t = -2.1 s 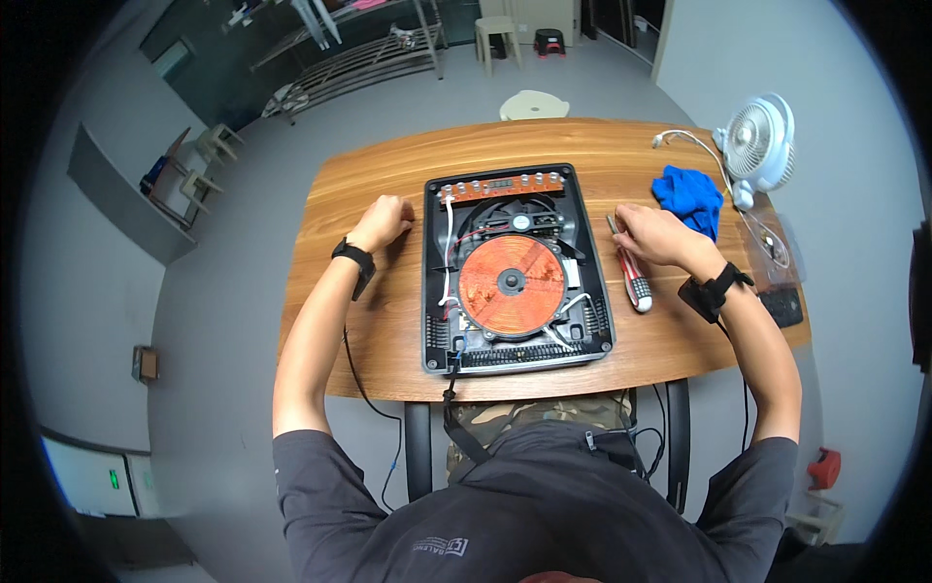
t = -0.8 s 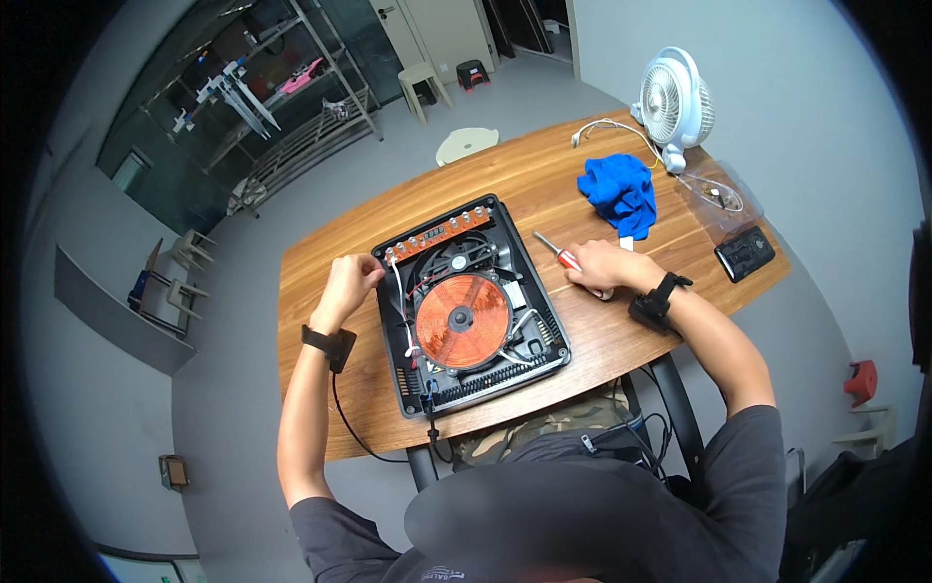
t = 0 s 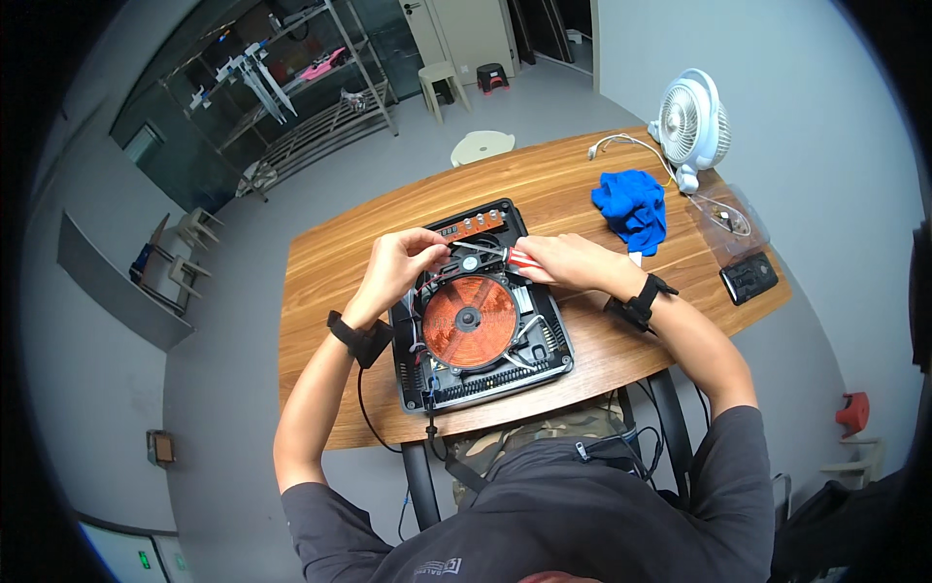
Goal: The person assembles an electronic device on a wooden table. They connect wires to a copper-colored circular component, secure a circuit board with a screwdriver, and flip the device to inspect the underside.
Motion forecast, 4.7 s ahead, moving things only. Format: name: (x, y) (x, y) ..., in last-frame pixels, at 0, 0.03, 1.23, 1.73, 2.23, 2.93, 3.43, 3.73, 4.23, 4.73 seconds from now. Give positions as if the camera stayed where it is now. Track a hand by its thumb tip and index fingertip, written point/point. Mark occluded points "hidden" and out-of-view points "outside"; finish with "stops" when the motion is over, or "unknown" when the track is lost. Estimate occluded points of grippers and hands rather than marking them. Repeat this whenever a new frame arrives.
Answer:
red and white screwdriver: (515, 258) (515, 259) (516, 267) (520, 274) (554, 220) (512, 180) (504, 183) (500, 183) (488, 185) (486, 184)
small metal screw: (450, 242) (450, 243) (459, 252) (461, 270) (495, 223) (498, 216) (495, 218) (495, 217) hidden hidden
left hand: (440, 249)/(443, 246) (441, 248)/(444, 247) (456, 250)/(458, 253) (457, 272)/(458, 267) (440, 263)/(444, 236) (450, 266)/(461, 237) stops
right hand: (524, 271)/(524, 257) (524, 272)/(525, 257) (525, 284)/(523, 265) (527, 289)/(524, 275) (571, 229)/(566, 211) (522, 181)/(519, 164) (512, 179)/(510, 162) (509, 179)/(509, 164) (489, 173)/(479, 149) (467, 157)/(493, 148)

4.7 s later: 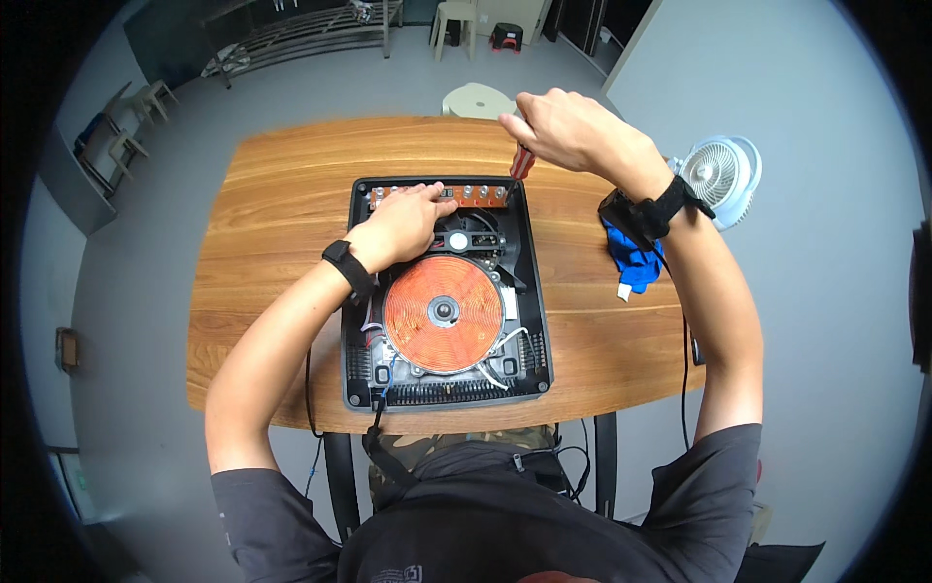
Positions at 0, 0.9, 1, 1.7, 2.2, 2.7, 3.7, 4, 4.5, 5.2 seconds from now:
right hand: (508, 119)/(539, 122) (518, 129)/(540, 127) (514, 121)/(537, 120) (520, 133)/(531, 119) (518, 144)/(526, 121) (524, 153)/(533, 125) (516, 146)/(533, 128) (524, 151)/(540, 140) (518, 151)/(537, 132) (513, 162)/(521, 141)

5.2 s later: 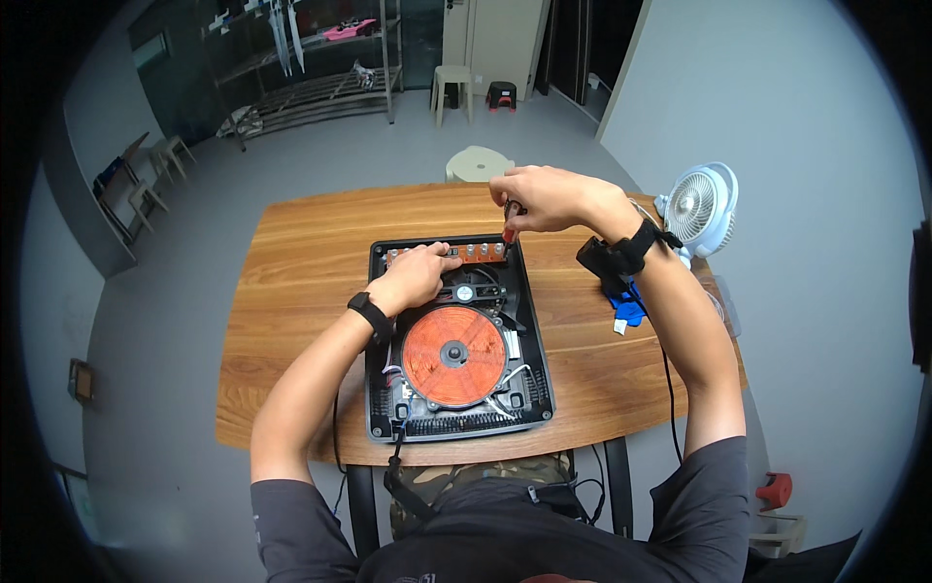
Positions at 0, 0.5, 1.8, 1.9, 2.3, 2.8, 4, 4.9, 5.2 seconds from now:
red and white screwdriver: (510, 227) (516, 221) (511, 223) (511, 224) (507, 226) (508, 224) (467, 238) stops
left hand: (432, 279)/(458, 262) (432, 280)/(458, 263) (353, 296)/(356, 293) (352, 297)/(354, 295) (349, 294)/(346, 292) (372, 269)/(365, 266) (416, 276)/(416, 269) stops
right hand: (504, 221)/(510, 202) (507, 209)/(526, 193) (499, 208)/(518, 197) (500, 208)/(518, 197) (497, 211)/(514, 200) (494, 206)/(511, 197) (470, 221)/(490, 212) (476, 222)/(492, 211) (478, 224)/(491, 211)

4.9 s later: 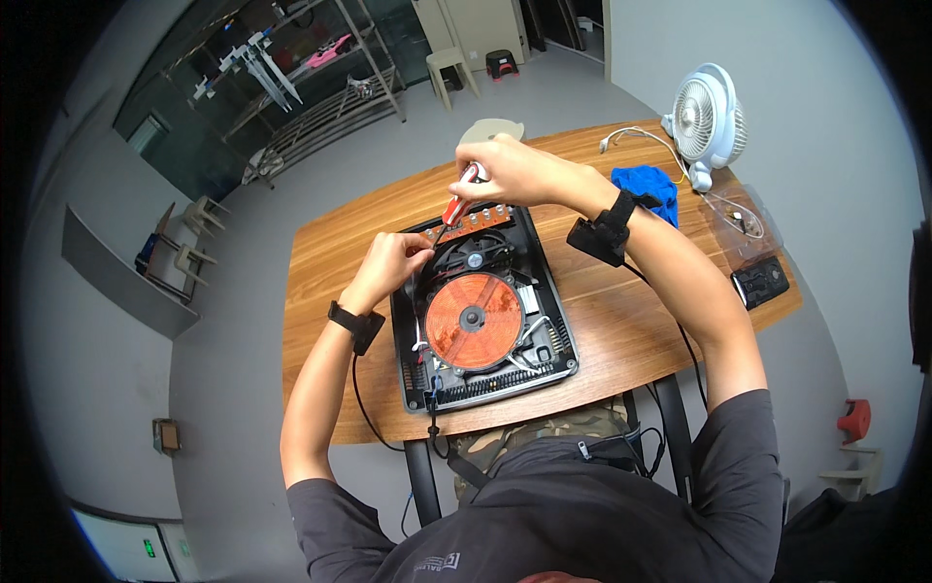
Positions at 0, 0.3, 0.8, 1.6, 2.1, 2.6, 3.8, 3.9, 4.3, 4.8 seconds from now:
red and white screwdriver: (456, 207) (458, 207) (457, 208) (462, 206) (506, 157) (505, 162) (494, 166) stops
small metal screw: (433, 248) (434, 246) (430, 248) (436, 247) (492, 197) (504, 202) (504, 211) (504, 210) hidden hidden
left hand: (429, 254)/(427, 250) (432, 255)/(429, 250) (428, 254)/(427, 251) (434, 257)/(430, 254) (452, 251)/(459, 230) (447, 255)/(460, 230) stops
right hand: (453, 191)/(471, 176) (454, 193)/(470, 177) (456, 191)/(473, 178) (457, 187)/(478, 177) (492, 142)/(515, 130) (486, 148)/(502, 131) (476, 149)/(480, 134) (476, 148)/(487, 140) (481, 153)/(477, 140) (481, 153)/(478, 140)

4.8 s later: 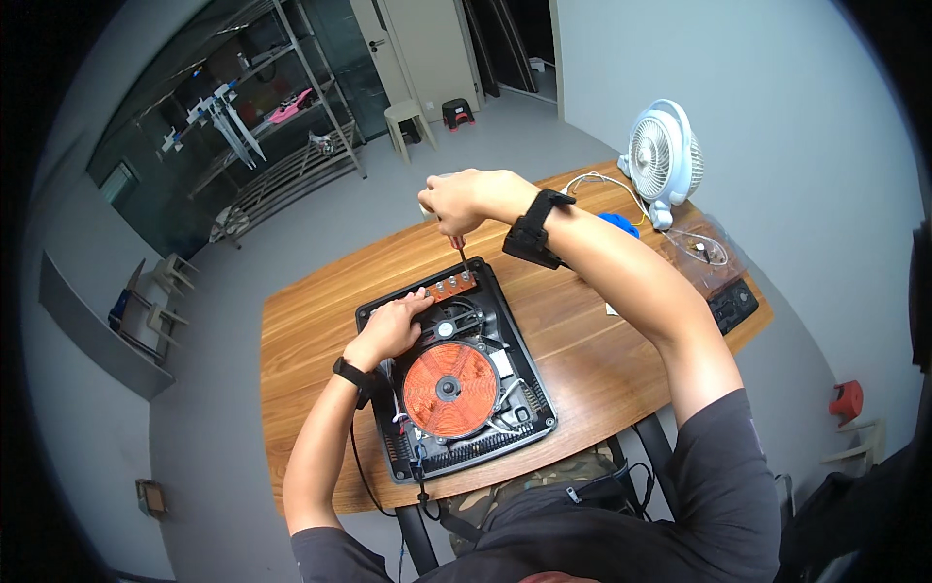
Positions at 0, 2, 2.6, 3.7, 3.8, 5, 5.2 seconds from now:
right hand: (442, 221)/(438, 206) (443, 228)/(445, 211) (451, 241)/(453, 227) (444, 234)/(443, 218) (441, 234)/(442, 217) (445, 240)/(453, 228) (433, 226)/(446, 209)

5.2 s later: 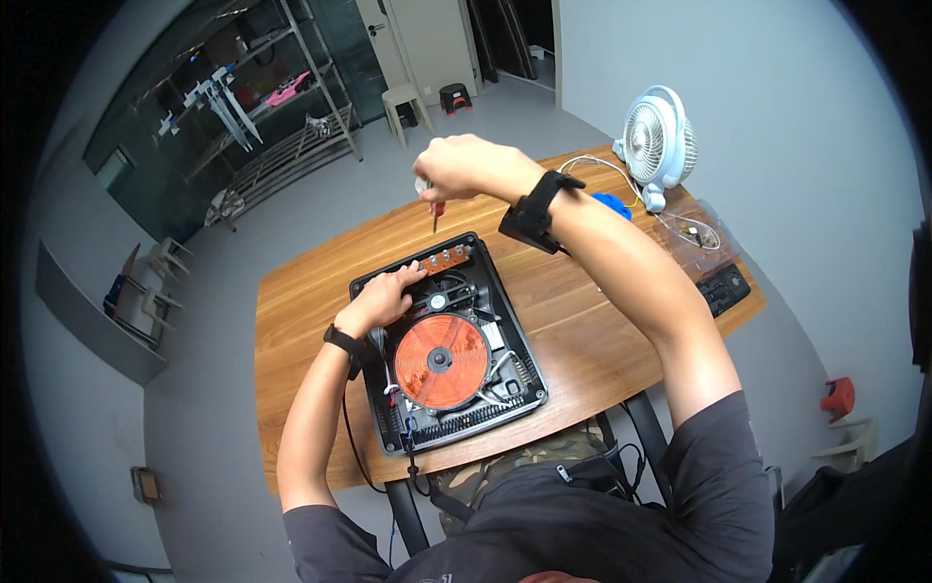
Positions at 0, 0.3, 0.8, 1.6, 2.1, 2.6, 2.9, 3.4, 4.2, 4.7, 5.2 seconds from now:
red and white screwdriver: (437, 206) (499, 201) (524, 257) (535, 307) (519, 333) stops
black induction cooker base with copper coil: (444, 345) (444, 345) (444, 345) (444, 345) (444, 345) (442, 347) (441, 348) (442, 349) (442, 349) (459, 340) (419, 334)
left hand: (401, 299)/(421, 271) (402, 299)/(423, 270) (349, 316)/(363, 301) (345, 373)/(350, 356) (362, 371)/(360, 367) (378, 375)/(368, 389) (375, 379)/(362, 383) (413, 417)/(401, 420) (410, 414)/(395, 421) (492, 292)/(467, 283) (412, 272)/(410, 287)
right hand: (428, 200)/(442, 184) (508, 184)/(529, 176) (545, 225)/(565, 222) (550, 280)/(568, 269) (512, 293)/(534, 286) (506, 315)/(533, 317) (505, 312)/(535, 325) (504, 311)/(533, 328) (509, 303)/(536, 320) (510, 284)/(536, 301) (444, 272)/(446, 299)

